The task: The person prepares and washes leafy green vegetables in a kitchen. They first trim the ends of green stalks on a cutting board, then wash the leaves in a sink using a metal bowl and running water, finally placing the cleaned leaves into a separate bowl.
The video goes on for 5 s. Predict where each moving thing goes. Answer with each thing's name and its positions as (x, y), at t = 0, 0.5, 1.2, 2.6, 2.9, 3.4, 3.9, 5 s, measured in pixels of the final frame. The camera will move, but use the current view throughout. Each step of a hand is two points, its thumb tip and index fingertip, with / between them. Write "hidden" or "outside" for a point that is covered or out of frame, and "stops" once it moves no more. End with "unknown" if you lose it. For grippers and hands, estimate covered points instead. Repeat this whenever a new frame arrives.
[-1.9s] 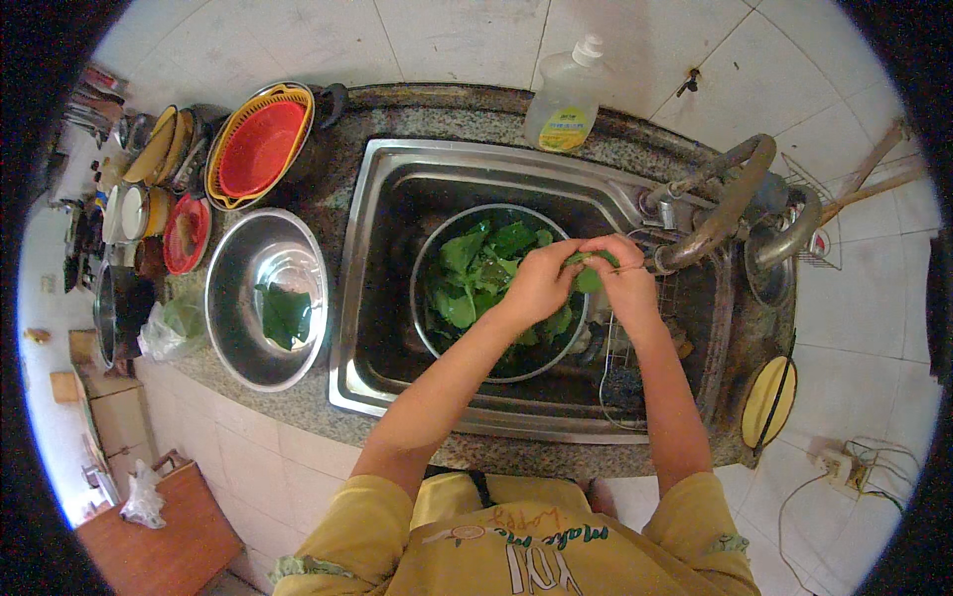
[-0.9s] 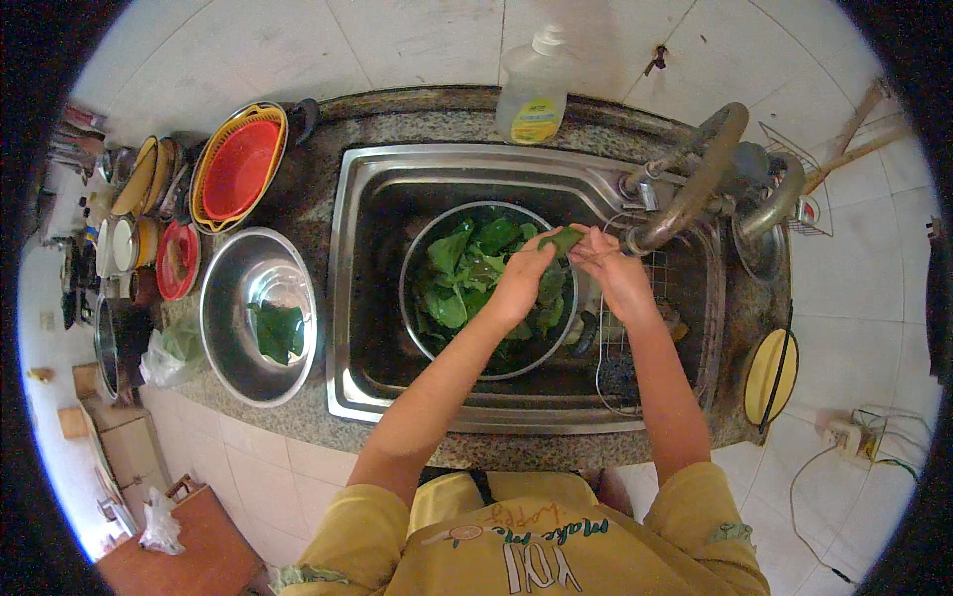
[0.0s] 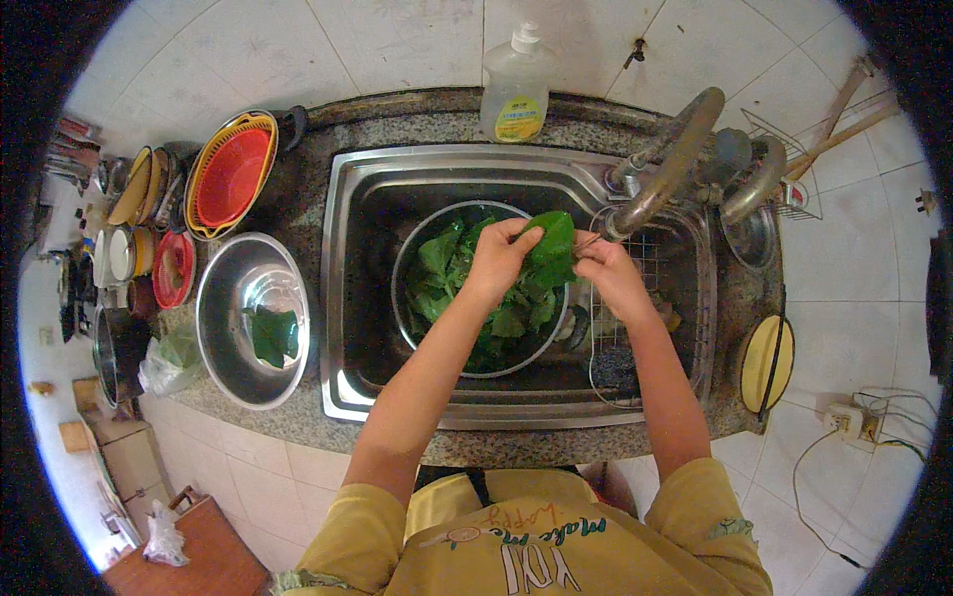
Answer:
broad green leaf: (549, 247) (556, 255) (554, 269) (561, 252) (564, 243) (559, 243) (451, 275) (289, 303)
left hand: (539, 235)/(543, 234) (555, 246)/(563, 217) (549, 243)/(548, 253) (563, 261)/(554, 233) (527, 285)/(522, 256) (562, 272)/(577, 246) (416, 291)/(418, 261) (542, 268)/(553, 251)
right hand: (575, 266)/(564, 245) (569, 256)/(568, 220) (561, 248)/(557, 239) (569, 242)/(566, 228) (592, 234)/(588, 222) (588, 214)/(583, 211) (501, 256)/(498, 246) (566, 252)/(557, 248)

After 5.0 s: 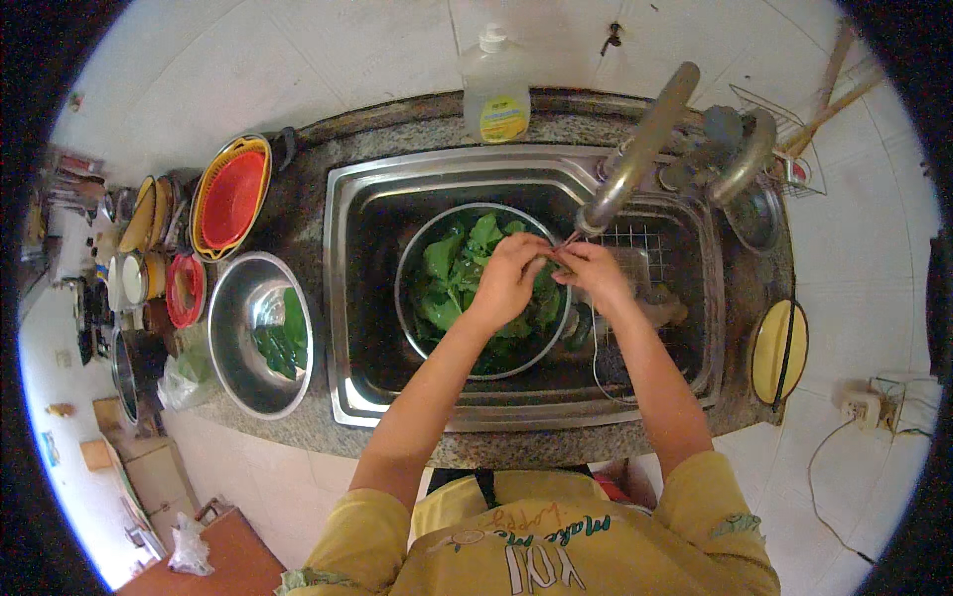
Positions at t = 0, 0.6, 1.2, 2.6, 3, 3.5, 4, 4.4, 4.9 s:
small dark green leaf: (551, 264) (548, 261) (547, 255) hidden hidden (265, 329) stops
lobed green leaf: hidden hidden hidden hidden hidden (463, 248) (518, 255) (548, 265) (561, 262)
left hand: (538, 267)/(547, 249) (537, 254)/(545, 239) (536, 250)/(534, 246) (587, 254)/(587, 242) (550, 244)/(554, 233) (261, 342)/(250, 327) (492, 265)/(504, 273) (531, 258)/(537, 240) (542, 238)/(551, 226)
right hand: (563, 249)/(555, 246) (562, 255)/(558, 247) (558, 240)/(554, 245) (534, 272)/(533, 262) (478, 256)/(475, 229) (463, 258)/(472, 258) (526, 288)/(529, 269) (556, 280)/(594, 242) (563, 256)/(568, 247)

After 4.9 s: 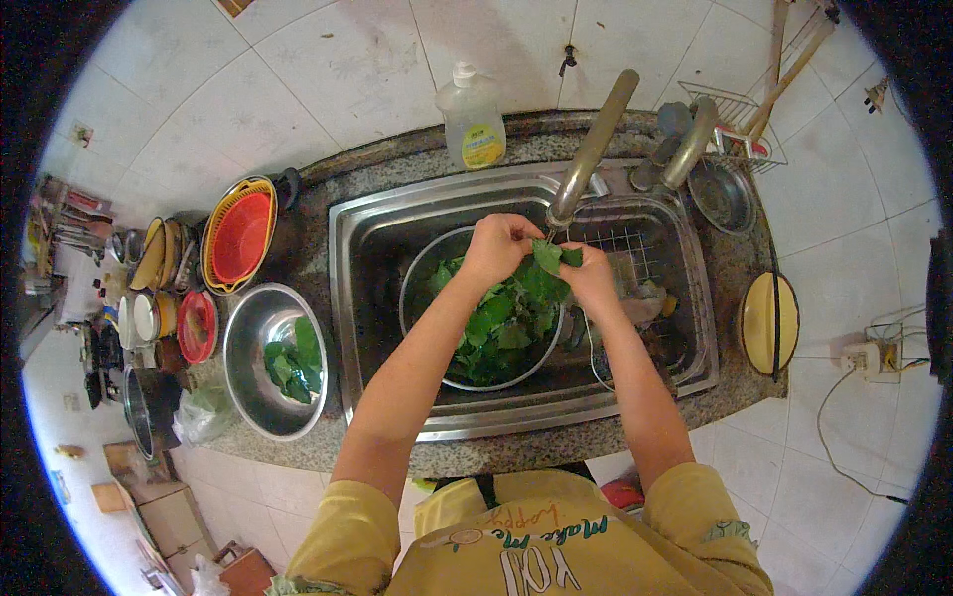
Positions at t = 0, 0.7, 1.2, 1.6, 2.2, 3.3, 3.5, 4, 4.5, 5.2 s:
lobed green leaf: (548, 268) (549, 251) (550, 266) (555, 252) (569, 256) (550, 265) (543, 254) (551, 248) (563, 253) (554, 256)
left hand: (528, 248)/(534, 236) (540, 238)/(537, 243) (550, 243)/(547, 242) (535, 232)/(537, 226) (548, 249)/(554, 243) (555, 219)/(571, 206) (512, 208)/(525, 195) (508, 242)/(520, 219) (534, 255)/(531, 244) (544, 246)/(543, 237)
right hand: (550, 263)/(553, 255) (547, 251)/(551, 248) (552, 265)/(554, 252) (556, 272)/(547, 266) (521, 296)/(527, 291) (564, 264)/(557, 251) (575, 244)/(567, 227) (583, 230)/(582, 208) (573, 244)/(567, 222) (555, 232)/(557, 233)

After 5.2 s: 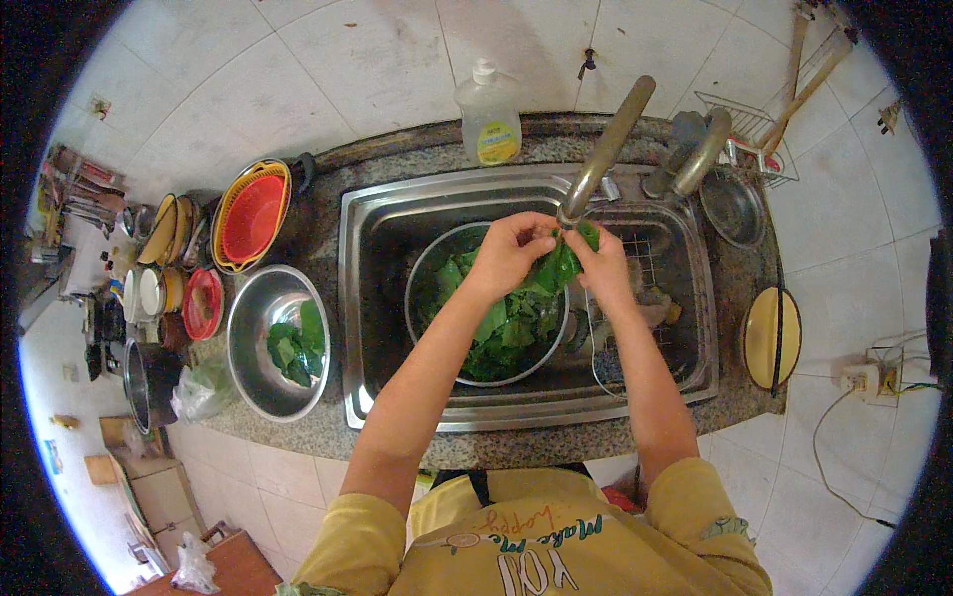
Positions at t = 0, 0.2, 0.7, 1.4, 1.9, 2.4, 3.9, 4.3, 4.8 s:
lobed green leaf: (564, 256) (564, 251) (566, 256) (572, 250) (569, 260) (555, 274) (548, 230) (424, 278) (281, 341)
large pointed green leaf: hidden hidden hidden hidden hidden hidden (547, 302) (541, 272) (548, 261)
left hand: (556, 245)/(555, 236) (551, 241)/(547, 232) (540, 225)/(540, 217) (554, 233)/(546, 241) (553, 237)/(551, 231) (546, 235)/(545, 253) (513, 255)/(525, 239) (416, 281)/(413, 266) (275, 344)/(254, 326)
right hand: (567, 232)/(569, 233) (573, 232)/(570, 232) (558, 252)/(564, 237) (548, 259)/(565, 238) (587, 234)/(582, 233) (564, 249)/(572, 235) (530, 331)/(527, 321) (547, 274)/(548, 266) (554, 269)/(559, 246)

